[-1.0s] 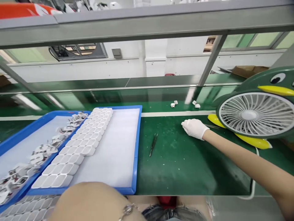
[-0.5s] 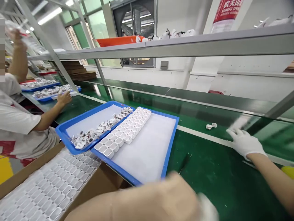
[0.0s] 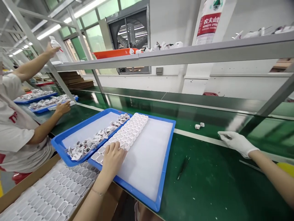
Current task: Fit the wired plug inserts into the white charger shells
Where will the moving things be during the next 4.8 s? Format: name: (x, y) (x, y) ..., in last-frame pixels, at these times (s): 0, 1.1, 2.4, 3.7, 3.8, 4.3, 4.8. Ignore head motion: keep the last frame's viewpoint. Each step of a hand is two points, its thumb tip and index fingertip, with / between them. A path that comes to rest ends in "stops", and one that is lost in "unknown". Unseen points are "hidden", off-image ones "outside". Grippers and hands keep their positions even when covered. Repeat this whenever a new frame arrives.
white charger shell: hidden (207, 167) (195, 167) (197, 172) (199, 170) (201, 164) (211, 175)
wired plug insert with circuit board: hidden (231, 171) (214, 171) (212, 174) (213, 172) (215, 162) (221, 166)
left hand: (124, 150)/(121, 153) (211, 175)/(213, 162) (203, 176)/(199, 166) (203, 179)/(202, 169) (204, 178)/(205, 167) (203, 169)/(207, 162) (207, 175)/(208, 172)
right hand: (222, 135)/(219, 134) (237, 162)/(220, 158) (215, 176)/(211, 164) (213, 177)/(207, 173) (213, 176)/(208, 163) (219, 183)/(220, 180) (211, 177)/(223, 171)

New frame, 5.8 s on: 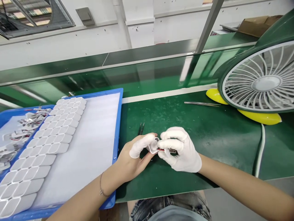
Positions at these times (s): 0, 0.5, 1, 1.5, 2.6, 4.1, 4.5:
white charger shell: (153, 146) (155, 150) (154, 150) (154, 147) (159, 150) (137, 134) (129, 131)
wired plug insert with circuit board: (165, 150) (166, 153) (165, 153) (166, 145) (167, 147) (145, 126) (134, 122)
left hand: (153, 151)/(159, 138) (158, 158)/(160, 145) (156, 156)/(162, 144) (151, 153)/(165, 153) (156, 156)/(163, 152) (137, 126)/(140, 129) (127, 122)/(132, 128)
right hand: (162, 150)/(159, 149) (164, 154)/(162, 154) (164, 155)/(161, 149) (164, 150)/(158, 136) (168, 152)/(159, 137) (167, 142)/(156, 134) (168, 141)/(157, 135)

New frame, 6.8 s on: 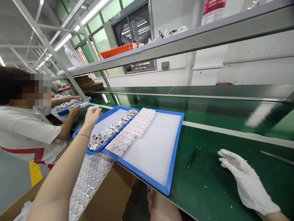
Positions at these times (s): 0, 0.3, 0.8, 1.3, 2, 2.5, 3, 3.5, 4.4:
white charger shell: (95, 109) (119, 102) hidden hidden hidden hidden hidden hidden hidden
wired plug insert with circuit board: (100, 110) (122, 102) hidden hidden hidden hidden hidden hidden hidden
white charger shell: hidden hidden hidden hidden hidden hidden (140, 145) (190, 154) (202, 151)
wired plug insert with circuit board: hidden hidden hidden hidden (254, 122) (254, 122) (258, 121) (262, 120) (226, 155)
left hand: (103, 108)/(103, 107) (124, 105)/(123, 105) (109, 121)/(108, 122) (110, 123)/(108, 124) (111, 115)/(106, 110) (140, 137)/(138, 140) (143, 146)/(146, 142) (191, 160)/(201, 145) (209, 159)/(203, 149)
right hand: (222, 158)/(221, 150) (228, 160)/(226, 152) (222, 159)/(219, 153) (225, 162)/(220, 157) (220, 158)/(217, 157) (222, 164)/(210, 152) (229, 121)/(228, 115) (262, 115)/(253, 117) (222, 159)/(221, 144)

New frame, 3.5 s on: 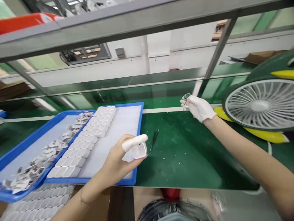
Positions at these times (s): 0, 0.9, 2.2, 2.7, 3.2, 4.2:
white charger shell: (139, 150) (157, 137) (158, 140) (158, 141) (158, 142) (160, 143)
wired plug insert with circuit board: (186, 100) (171, 134) (170, 138) (170, 139) (170, 139) (171, 141)
left hand: (142, 155)/(146, 137) (162, 142)/(159, 135) (162, 143)/(161, 136) (162, 144)/(161, 136) (163, 145)/(162, 137) (164, 146)/(162, 140)
right hand: (186, 96)/(183, 98) (170, 138)/(167, 127) (172, 141)/(166, 129) (171, 140)/(166, 129) (170, 141)/(165, 130) (169, 143)/(163, 133)

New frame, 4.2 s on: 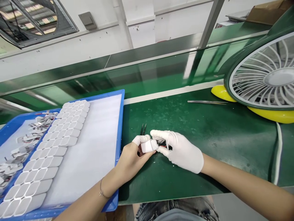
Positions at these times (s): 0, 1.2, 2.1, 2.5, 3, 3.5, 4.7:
wired plug insert with circuit board: (160, 144) (147, 133) (160, 146) (160, 151) (160, 149) stops
left hand: (153, 151)/(149, 142) (155, 147)/(145, 143) (153, 151)/(147, 133) (154, 151)/(148, 146) (153, 151)/(147, 145) (153, 150)/(148, 137) (154, 153)/(152, 147)
right hand: (159, 145)/(149, 135) (151, 150)/(150, 140) (158, 149)/(155, 141) (158, 153)/(155, 144) (158, 151)/(154, 141) (159, 148)/(155, 140) (159, 148)/(154, 141)

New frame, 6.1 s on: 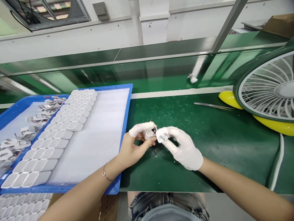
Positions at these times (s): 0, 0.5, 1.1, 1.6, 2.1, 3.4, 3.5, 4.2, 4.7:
white charger shell: (150, 133) (138, 127) (147, 127) (150, 132) (152, 134) (153, 138) (153, 138) (152, 137) (152, 135)
wired plug insert with circuit board: (160, 134) (132, 114) (146, 119) (156, 144) (158, 144) (158, 149) (158, 149) (159, 148) (160, 144)
black tweezers: (148, 124) (148, 124) (155, 133) (179, 116) (176, 119) (184, 146) (184, 145) (184, 143) (188, 141)
left hand: (155, 138)/(152, 130) (137, 119)/(138, 124) (152, 128)/(149, 120) (152, 138)/(152, 124) (153, 138)/(156, 125) (153, 142)/(158, 132) (153, 142)/(157, 132) (155, 143)/(155, 128) (155, 142)/(154, 127)
right hand: (162, 138)/(158, 136) (162, 139)/(157, 135) (154, 142)/(147, 136) (180, 117)/(176, 113) (169, 123)/(170, 117) (167, 149)/(168, 150) (167, 149)/(168, 149) (168, 146)/(169, 147) (170, 144)/(173, 145)

